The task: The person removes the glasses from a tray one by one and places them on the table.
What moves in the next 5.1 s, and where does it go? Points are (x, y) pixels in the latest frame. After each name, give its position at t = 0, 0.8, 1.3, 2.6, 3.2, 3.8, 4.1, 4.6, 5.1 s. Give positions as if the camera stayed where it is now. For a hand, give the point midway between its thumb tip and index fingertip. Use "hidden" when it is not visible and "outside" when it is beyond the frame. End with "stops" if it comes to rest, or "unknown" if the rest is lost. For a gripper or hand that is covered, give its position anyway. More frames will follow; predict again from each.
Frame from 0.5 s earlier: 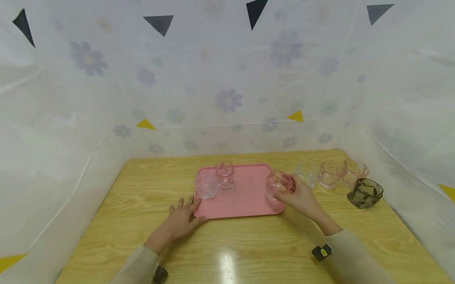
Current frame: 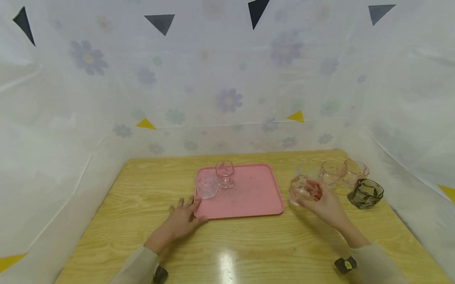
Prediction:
wide pink faceted glass: (304, 191) (336, 195) (340, 195) stops
right hand: (304, 189) (335, 194) (341, 193) (344, 187) (343, 178) (293, 170) (273, 169) (251, 171) (237, 174)

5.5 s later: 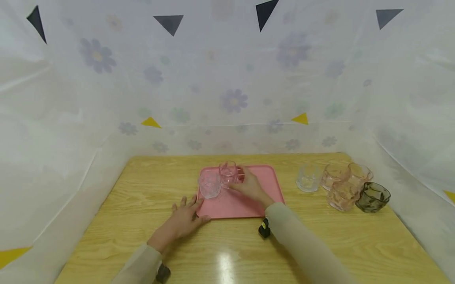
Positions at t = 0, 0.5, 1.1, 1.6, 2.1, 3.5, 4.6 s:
small pink footed glass: (228, 175) (228, 175) (229, 174) (235, 174) (253, 178) (304, 191) (313, 194)
right hand: (234, 174) (230, 176) (231, 177) (235, 178) (255, 184) (304, 196) (314, 204)

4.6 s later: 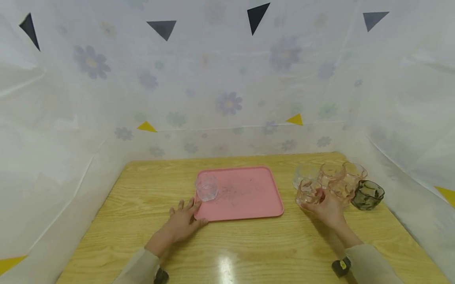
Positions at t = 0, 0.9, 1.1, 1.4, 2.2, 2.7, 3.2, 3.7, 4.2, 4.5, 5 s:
right hand: (310, 203) (317, 193) (319, 186) (302, 182) (251, 182) (235, 184) (221, 182) (212, 183) (209, 184) stops

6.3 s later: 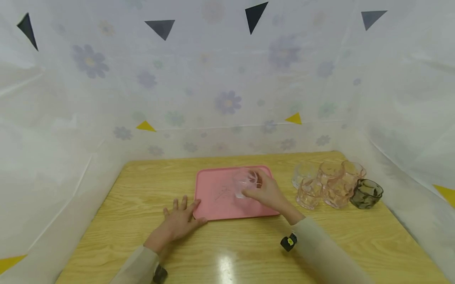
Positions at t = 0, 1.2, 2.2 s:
clear faceted glass: (245, 185) (303, 210) (346, 218)
right hand: (246, 181) (305, 207) (351, 216)

